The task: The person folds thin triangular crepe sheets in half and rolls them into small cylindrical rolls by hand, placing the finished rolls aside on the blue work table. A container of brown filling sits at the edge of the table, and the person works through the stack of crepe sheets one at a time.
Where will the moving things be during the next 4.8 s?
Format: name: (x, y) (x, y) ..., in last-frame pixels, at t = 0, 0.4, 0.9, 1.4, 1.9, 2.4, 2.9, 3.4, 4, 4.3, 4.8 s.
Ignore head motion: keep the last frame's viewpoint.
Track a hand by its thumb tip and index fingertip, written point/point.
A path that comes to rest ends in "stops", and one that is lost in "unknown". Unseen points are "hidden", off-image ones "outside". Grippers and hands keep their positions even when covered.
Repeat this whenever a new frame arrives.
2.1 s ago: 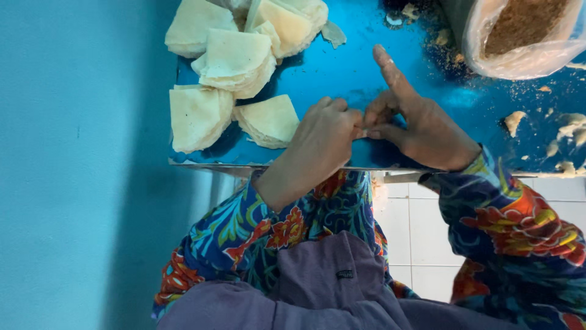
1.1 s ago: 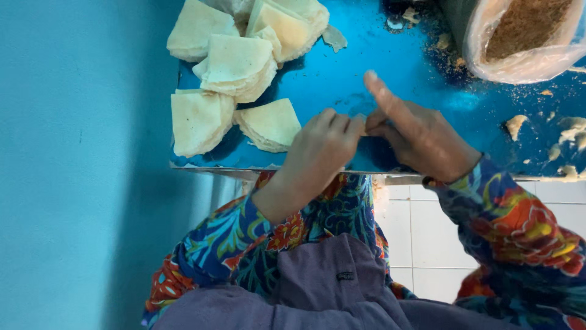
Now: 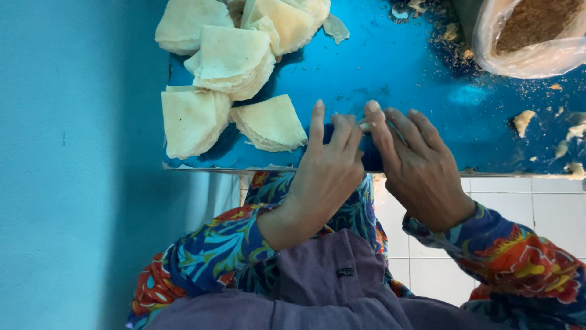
thin crepe sheet roll: (364, 126) (364, 113) (407, 131) (424, 124) (396, 139) (397, 150) (390, 147) (385, 143) (431, 121) (436, 136) (448, 122)
left hand: (341, 154)/(336, 138) (335, 137)/(311, 87) (290, 153)/(293, 130) (291, 157)/(299, 135) (392, 144)/(397, 119) (394, 151)/(390, 130) (386, 146)/(385, 130) (387, 143)/(382, 136) (369, 153)/(371, 129) (297, 164)/(298, 152) (267, 162)/(262, 151)
right hand: (395, 147)/(377, 108) (398, 120)/(388, 59) (419, 133)/(443, 68) (448, 114)/(438, 77) (408, 146)/(430, 79) (406, 145)/(446, 67) (427, 145)/(448, 92) (392, 146)/(432, 129) (457, 132)/(459, 107) (498, 127)/(571, 92) (467, 122)/(501, 77)

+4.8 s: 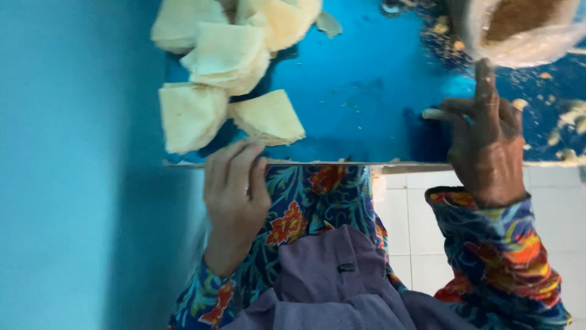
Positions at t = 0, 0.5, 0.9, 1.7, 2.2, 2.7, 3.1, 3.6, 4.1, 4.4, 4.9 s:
thin crepe sheet roll: (268, 116) (268, 116) (263, 116) (266, 108) (358, 110) (364, 125) (361, 123) (370, 118) (374, 127) (370, 137) (363, 139)
left hand: (263, 157)/(258, 146) (259, 148)/(257, 123) (260, 148)/(261, 126) (278, 136)/(276, 119) (282, 137)/(281, 123) (347, 125)/(351, 118) (332, 125)/(347, 110) (341, 115)/(342, 107) (359, 124)/(357, 112) (362, 135)/(358, 131) (347, 134)/(351, 110)
right hand: (458, 114)/(488, 67) (280, 120)/(279, 58) (281, 122)/(286, 51) (290, 104)/(297, 51) (394, 115)/(398, 95) (385, 116)/(381, 91) (385, 123)/(384, 89) (395, 110)/(394, 79) (398, 114)/(393, 83) (389, 123)/(394, 88) (387, 144)/(411, 104)

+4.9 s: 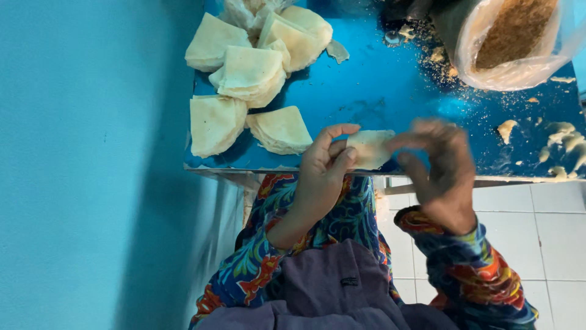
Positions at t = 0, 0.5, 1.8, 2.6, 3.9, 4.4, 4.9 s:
left hand: (354, 150)/(358, 128) (354, 166)/(358, 146) (346, 177)/(350, 163) (343, 175)/(347, 165) (347, 164)/(335, 157) (349, 160)/(340, 160) (353, 176)/(363, 158)
right hand: (391, 159)/(413, 122) (429, 148)/(439, 114) (401, 139)/(376, 118) (541, 53)/(523, 46) (372, 148)/(383, 119) (398, 156)/(404, 125) (397, 157)/(394, 117)

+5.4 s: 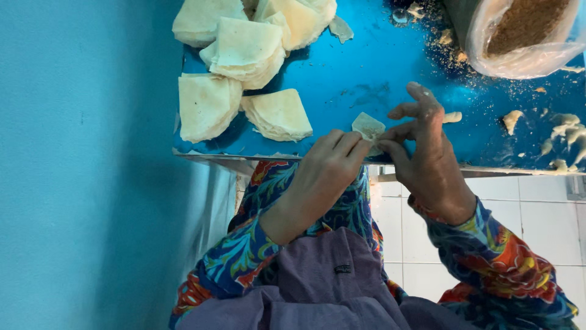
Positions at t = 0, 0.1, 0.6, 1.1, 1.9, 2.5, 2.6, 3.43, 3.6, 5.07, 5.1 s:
thin crepe sheet roll: (369, 133) (369, 133) (369, 132) (367, 131) (366, 126) (364, 133) (364, 131) (368, 132) (365, 134) (457, 129) (457, 129)
thin crepe sheet: (278, 113) (278, 113) (278, 113) (278, 113) (278, 113) (278, 113) (278, 113) (278, 113) (278, 113) (358, 114) (349, 136)
left hand: (355, 159)/(364, 145) (357, 155)/(364, 144) (357, 142)/(360, 136) (354, 150)/(358, 141) (350, 140)/(350, 134) (341, 151)/(340, 145) (341, 151)/(339, 148) (325, 142)/(312, 101) (314, 147)/(307, 116) (294, 151)/(295, 123) (301, 152)/(300, 125)
right hand: (387, 138)/(425, 98) (384, 140)/(416, 82) (385, 143)/(377, 96) (384, 153)/(378, 101) (379, 139)/(383, 90) (381, 147)/(372, 100) (378, 140)/(372, 101) (383, 135)/(376, 94) (363, 136)/(382, 77) (396, 125)/(381, 108) (389, 138)/(364, 123)

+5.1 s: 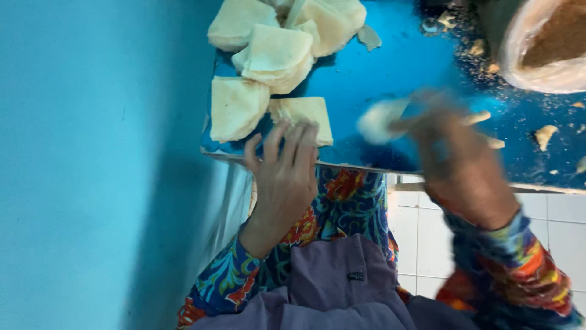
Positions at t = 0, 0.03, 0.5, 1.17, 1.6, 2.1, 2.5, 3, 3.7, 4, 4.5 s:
thin crepe sheet: (383, 121) (372, 143) (378, 152) stops
left hand: (315, 155)/(318, 128) (322, 156)/(323, 130) (361, 173)/(364, 164) (357, 172)/(364, 161) (357, 175)/(366, 163) (360, 177)/(367, 164) (358, 175)/(366, 164) (358, 173)/(361, 168) stops
right hand: (421, 134)/(407, 117) (413, 147)/(389, 131) (575, 214)/(582, 176) (439, 172)/(406, 142) (408, 152)/(386, 127) (402, 153)/(381, 127) (404, 149)/(378, 121) (423, 167)/(382, 164) (433, 160)/(405, 146) (429, 158)/(401, 143) (399, 149)/(382, 125)

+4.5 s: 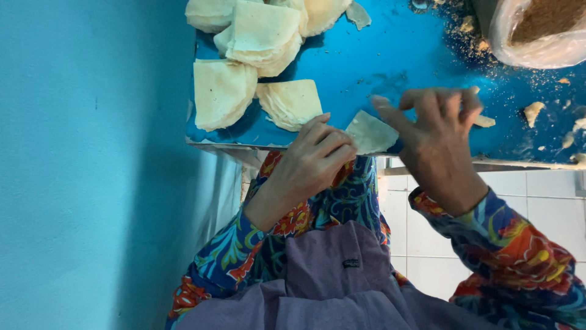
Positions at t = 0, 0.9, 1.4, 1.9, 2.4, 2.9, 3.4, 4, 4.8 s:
left hand: (350, 156)/(352, 151) (349, 160)/(351, 154) (348, 157)/(351, 153) (346, 155)/(346, 152) (343, 155)/(343, 149) (343, 157)/(345, 149) (344, 154)/(347, 151) (350, 151)/(351, 152) (357, 154)/(363, 141)
right hand: (389, 131)/(372, 107) (381, 142)/(359, 119) (385, 150)/(362, 122) (411, 157)/(380, 138) (510, 9)/outside outside (382, 126)/(391, 101) (397, 134)/(398, 98) (390, 134)/(392, 88)

